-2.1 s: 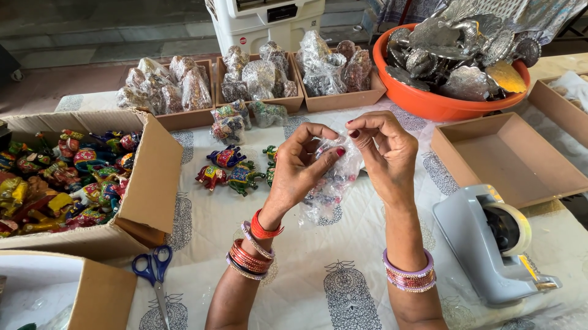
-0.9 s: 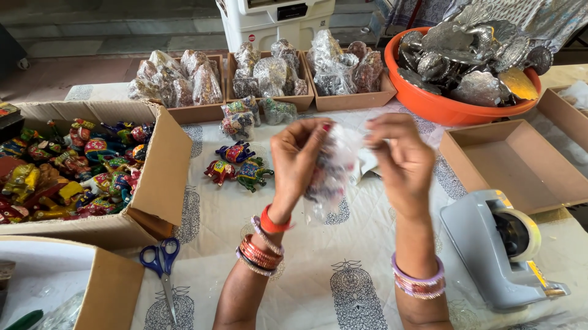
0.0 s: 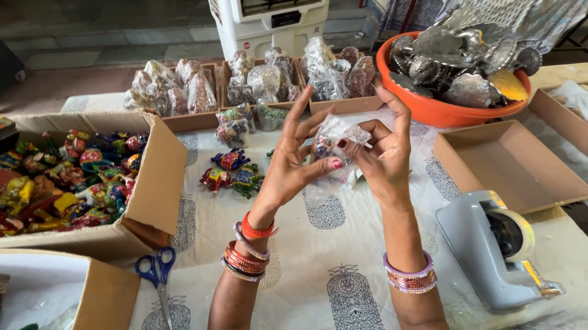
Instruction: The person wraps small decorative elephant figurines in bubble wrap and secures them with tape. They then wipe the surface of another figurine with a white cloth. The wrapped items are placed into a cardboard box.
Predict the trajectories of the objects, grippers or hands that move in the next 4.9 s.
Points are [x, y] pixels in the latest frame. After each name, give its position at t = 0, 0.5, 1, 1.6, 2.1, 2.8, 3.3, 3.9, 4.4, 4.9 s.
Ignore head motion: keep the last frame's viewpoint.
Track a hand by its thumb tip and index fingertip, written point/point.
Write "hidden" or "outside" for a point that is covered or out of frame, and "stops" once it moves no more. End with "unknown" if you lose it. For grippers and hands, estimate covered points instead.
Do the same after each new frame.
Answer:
elephant figurine in clear plastic wrap: [334, 151] [344, 150] [337, 139] [331, 144] [326, 136] [319, 132] [315, 129] [322, 129] [321, 128] [316, 134]
left hand: [342, 159]/[313, 92] [346, 163]/[327, 157] [334, 149]/[324, 141] [337, 148]/[326, 140] [327, 145]/[320, 120] [316, 136]/[320, 118] [315, 132]/[316, 112] [317, 135]/[311, 121] [317, 140]/[315, 114] [316, 136]/[316, 115]
right hand: [338, 145]/[379, 91] [351, 131]/[386, 89] [342, 144]/[385, 89] [352, 139]/[389, 99] [332, 146]/[352, 122] [314, 203]/[349, 168] [365, 173]/[401, 124] [328, 143]/[382, 90] [325, 145]/[388, 96] [325, 141]/[365, 135]

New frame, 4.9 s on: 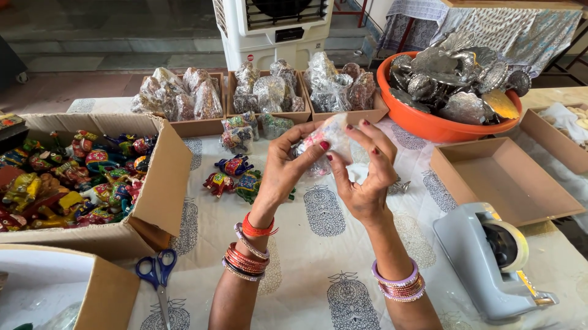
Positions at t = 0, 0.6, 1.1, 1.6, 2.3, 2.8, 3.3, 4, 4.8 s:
elephant figurine in clear plastic wrap: [325, 145] [324, 153] [322, 154] [308, 148] [308, 153] [306, 140] [311, 111] [314, 115] [319, 118]
left hand: [325, 147]/[325, 127] [330, 160]/[326, 137] [328, 161]/[324, 140] [317, 155]/[307, 125] [318, 160]/[301, 126] [302, 136]/[267, 98] [320, 141]/[315, 126] [321, 139]/[318, 129] [327, 144]/[320, 139]
right hand: [334, 152]/[376, 148] [352, 149]/[384, 141] [349, 147]/[375, 146] [334, 150]/[361, 123] [331, 157]/[358, 101] [334, 154]/[368, 95] [334, 141]/[377, 104] [353, 139]/[342, 146] [339, 147]/[336, 138]

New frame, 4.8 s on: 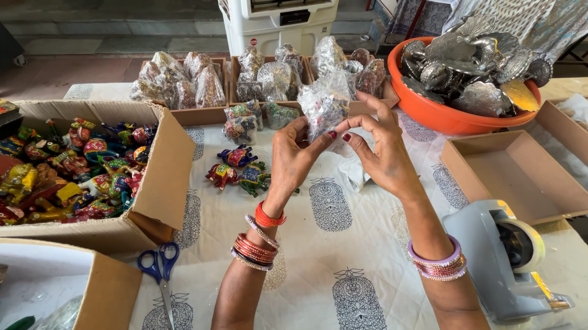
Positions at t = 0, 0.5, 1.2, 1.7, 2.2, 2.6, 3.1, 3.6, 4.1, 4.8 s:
elephant figurine in clear plastic wrap: [323, 108] [324, 108] [316, 108] [306, 107] [306, 117] [308, 117] [311, 119] [311, 118] [316, 119] [325, 124]
left hand: [331, 135]/[324, 130] [332, 135]/[326, 128] [320, 139]/[319, 126] [309, 123]/[304, 110] [318, 133]/[316, 118] [321, 131]/[320, 115] [324, 135]/[322, 118] [327, 132]/[325, 117] [331, 138]/[323, 114] [341, 146]/[333, 121]
right hand: [344, 138]/[340, 129] [341, 137]/[342, 125] [400, 98]/[386, 90] [333, 135]/[341, 113] [353, 129]/[348, 122] [345, 132]/[353, 121] [349, 137]/[351, 131] [347, 135]/[354, 123] [347, 139]/[351, 133] [350, 139]/[368, 92]

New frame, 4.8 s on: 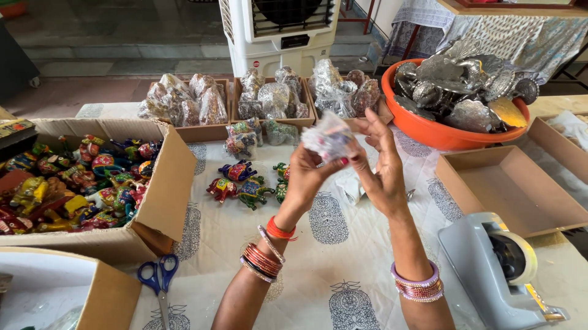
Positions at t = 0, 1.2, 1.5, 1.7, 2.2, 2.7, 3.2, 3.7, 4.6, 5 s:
elephant figurine in clear plastic wrap: [329, 140] [348, 161] [350, 161] [352, 163] [350, 161] [358, 170] [363, 169] [362, 157] [360, 170] [359, 173]
left hand: [344, 161]/[336, 138] [342, 167]/[351, 143] [345, 168]/[353, 143] [349, 170]/[354, 145] [349, 170]/[353, 145] [351, 177]/[359, 151] [353, 175]/[359, 148] [355, 170]/[348, 139] [352, 168]/[353, 155] [355, 167]/[352, 160]
right hand: [352, 154]/[368, 111] [371, 172]/[371, 155] [364, 174]/[367, 157] [378, 163]/[379, 151] [365, 170]/[373, 153] [373, 171]/[375, 161] [402, 156]/[403, 153] [372, 160]/[388, 129] [374, 157]/[386, 135] [367, 159]/[378, 138]

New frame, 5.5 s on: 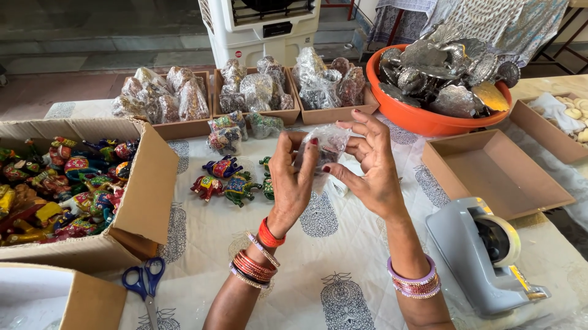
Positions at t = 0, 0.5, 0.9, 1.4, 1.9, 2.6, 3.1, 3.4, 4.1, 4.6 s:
elephant figurine in clear plastic wrap: [324, 151] [334, 150] [331, 145] [316, 154] [313, 152] [312, 155] [325, 154] [326, 161] [325, 163] [320, 164]
left hand: [313, 143]/[307, 143] [327, 151]/[319, 145] [323, 149]/[314, 144] [310, 147]/[303, 148] [310, 145]/[303, 144] [308, 146]/[304, 141] [326, 152]/[323, 142] [325, 158]/[329, 147] [319, 144]/[332, 153] [310, 141]/[325, 143]
right hand: [326, 170]/[357, 113] [332, 158]/[354, 117] [334, 152]/[367, 116] [329, 154]/[350, 128] [320, 156]/[331, 148] [324, 161]/[328, 144] [340, 150]/[360, 127] [340, 154]/[353, 126] [342, 152]/[348, 140] [344, 151]/[333, 138]

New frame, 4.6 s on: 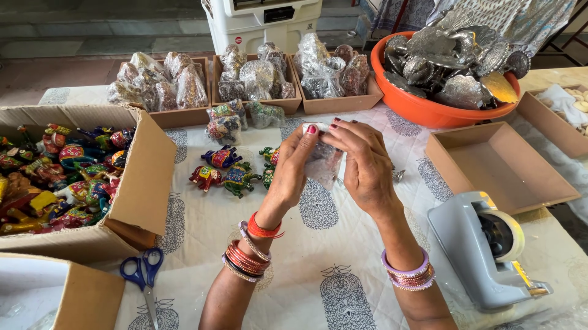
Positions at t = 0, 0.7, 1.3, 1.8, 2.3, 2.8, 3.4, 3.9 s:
elephant figurine in clear plastic wrap: [322, 154] [331, 145] [329, 148] [323, 158] [341, 221] [348, 246] stops
left hand: [312, 129]/[328, 132] [328, 140]/[338, 131] [329, 142]/[325, 133] [313, 147]/[311, 140] [333, 205]/[337, 199] [345, 228]/[349, 224] stops
right hand: [348, 141]/[337, 127] [348, 144]/[368, 105] [337, 146]/[354, 108] [388, 178]/[392, 162] outside/[468, 310] [490, 326]/[487, 316] [477, 324]/[478, 308] [497, 321]/[490, 304]

